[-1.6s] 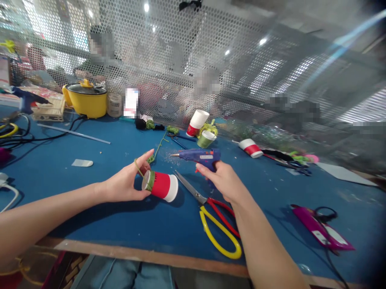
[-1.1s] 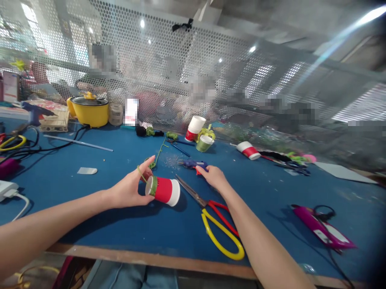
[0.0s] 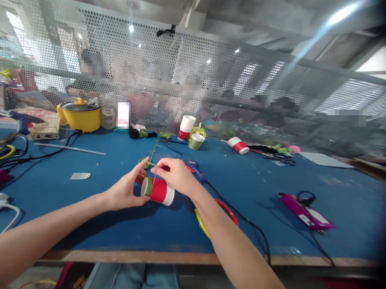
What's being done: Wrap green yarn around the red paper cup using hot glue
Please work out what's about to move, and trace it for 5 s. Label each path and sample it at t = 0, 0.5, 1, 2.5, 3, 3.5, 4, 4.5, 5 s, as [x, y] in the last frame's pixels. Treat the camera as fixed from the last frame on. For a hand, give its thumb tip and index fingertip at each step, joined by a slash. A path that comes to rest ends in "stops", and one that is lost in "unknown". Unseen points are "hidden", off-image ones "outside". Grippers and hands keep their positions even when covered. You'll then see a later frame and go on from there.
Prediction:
red and white paper cup: [158, 190] [158, 192] [158, 194] [156, 196] [156, 196] [157, 196] [157, 197] [159, 196] [162, 200]
left hand: [147, 196]/[148, 157] [146, 197]/[149, 160] [146, 198]/[151, 161] [145, 196]/[150, 165] [145, 195]/[151, 166] [147, 196]/[152, 167] [151, 194]/[149, 182] [151, 196]/[147, 176] [150, 206]/[160, 184]
right hand: [151, 169]/[156, 175] [149, 170]/[155, 176] [149, 170]/[155, 178] [147, 173]/[151, 181] [147, 175]/[151, 181] [148, 174]/[153, 182] [149, 175]/[153, 181] [151, 172]/[155, 181] [150, 166]/[154, 174]

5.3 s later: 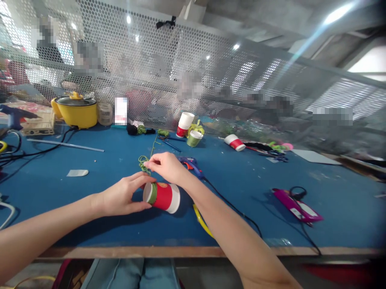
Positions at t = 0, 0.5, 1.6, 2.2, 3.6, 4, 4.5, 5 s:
red and white paper cup: [162, 197] [161, 193] [156, 183] stops
blue hot glue gun: [190, 164] [189, 163] [186, 165] [182, 169] [183, 166] [184, 166] [181, 169] [180, 172]
left hand: [149, 204]/[156, 183] [148, 198]/[155, 179] [144, 190]/[150, 171] stops
right hand: [145, 162]/[149, 169] [194, 172]/[198, 172] [179, 175]/[180, 179] [177, 178]/[173, 175] [177, 175]/[180, 180] [178, 174]/[181, 181] [176, 178]/[175, 180] [175, 181]/[170, 177]

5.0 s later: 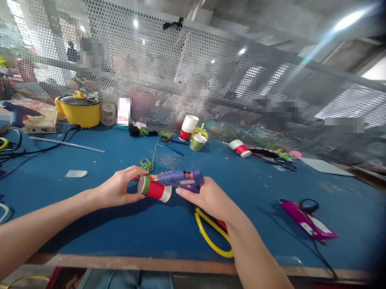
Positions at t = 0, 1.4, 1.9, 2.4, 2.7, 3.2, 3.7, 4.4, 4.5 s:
blue hot glue gun: [182, 178] [184, 178] [185, 181] [183, 186] [184, 181] [181, 177] [195, 159] [186, 164] [195, 169]
right hand: [177, 188]/[172, 183] [177, 187]/[172, 182] [177, 190]/[170, 182] [176, 196]/[175, 194] [177, 190]/[172, 185] [176, 185]/[173, 183] [190, 163]/[193, 169] [193, 165]/[196, 171] [184, 162]/[185, 168]

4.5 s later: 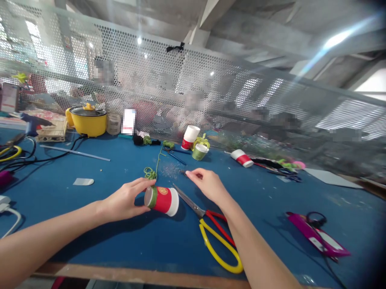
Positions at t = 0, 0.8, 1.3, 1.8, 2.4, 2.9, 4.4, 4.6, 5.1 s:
red and white paper cup: [162, 200] [163, 207] [162, 208] [164, 205] [163, 206] [160, 211] [165, 213] [164, 212] [165, 209]
left hand: [147, 205]/[157, 182] [150, 209]/[160, 186] [149, 210]/[160, 184] [149, 210]/[159, 182] [150, 211]/[158, 191] [152, 212]/[155, 195] [149, 216]/[163, 199] [149, 215]/[163, 197] [149, 214]/[160, 196]
right hand: [187, 172]/[188, 178] [150, 190]/[159, 191] [155, 191]/[158, 195] [161, 185]/[157, 182] [158, 184]/[156, 182] [157, 189]/[152, 187] [156, 188]/[156, 186] [155, 189]/[155, 186] [193, 166]/[190, 173]

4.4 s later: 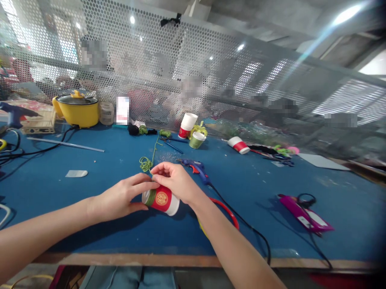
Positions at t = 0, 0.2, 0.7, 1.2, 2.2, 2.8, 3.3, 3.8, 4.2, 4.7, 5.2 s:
red and white paper cup: [161, 200] [160, 199] [161, 196] [158, 192] [156, 188] [155, 188] [156, 189] stops
blue hot glue gun: [197, 168] [197, 168] [197, 168] [194, 165] [185, 174] [183, 181] [185, 176] [185, 178] [184, 185] [184, 177] [186, 180]
left hand: [146, 204]/[160, 187] [146, 203]/[159, 185] [145, 201]/[156, 184] [143, 195]/[154, 181] [142, 190]/[150, 174] [142, 190]/[149, 174] [142, 188]/[151, 179] [141, 188]/[151, 177] [142, 191]/[149, 176] [143, 191]/[153, 181] [142, 191]/[151, 178]
right hand: [152, 177]/[152, 174] [151, 177]/[151, 174] [189, 153]/[187, 160] [197, 173]/[197, 171] [180, 184]/[181, 186] [181, 189]/[179, 191] [181, 185]/[182, 189] [181, 188]/[180, 191] [181, 193]/[181, 196] [181, 186]/[180, 190] [182, 190]/[184, 197]

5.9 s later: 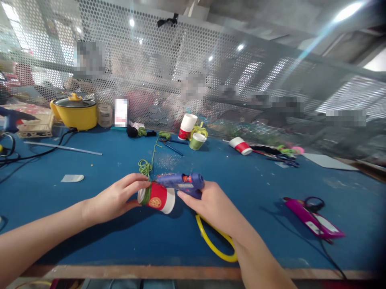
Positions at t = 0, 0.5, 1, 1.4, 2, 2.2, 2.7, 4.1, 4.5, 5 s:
red and white paper cup: [157, 197] [157, 196] [157, 197] [158, 200] [157, 197] [157, 196] [157, 198] [159, 205] [158, 203] [161, 208]
blue hot glue gun: [182, 181] [193, 159] [189, 166] [192, 169] stops
left hand: [141, 198]/[151, 186] [140, 197]/[150, 186] [139, 197]/[151, 187] [141, 196]/[152, 191] [141, 197]/[151, 186] [140, 198]/[151, 184] [146, 202]/[149, 188] [145, 207]/[158, 191] [149, 202]/[151, 184] [148, 209]/[158, 188]
right hand: [179, 190]/[178, 192] [189, 166]/[192, 168] [189, 164]/[193, 172] [144, 172]/[146, 190] [156, 165]/[156, 171] [158, 163]/[158, 169] [156, 164]/[158, 170] [151, 175]/[150, 180] stops

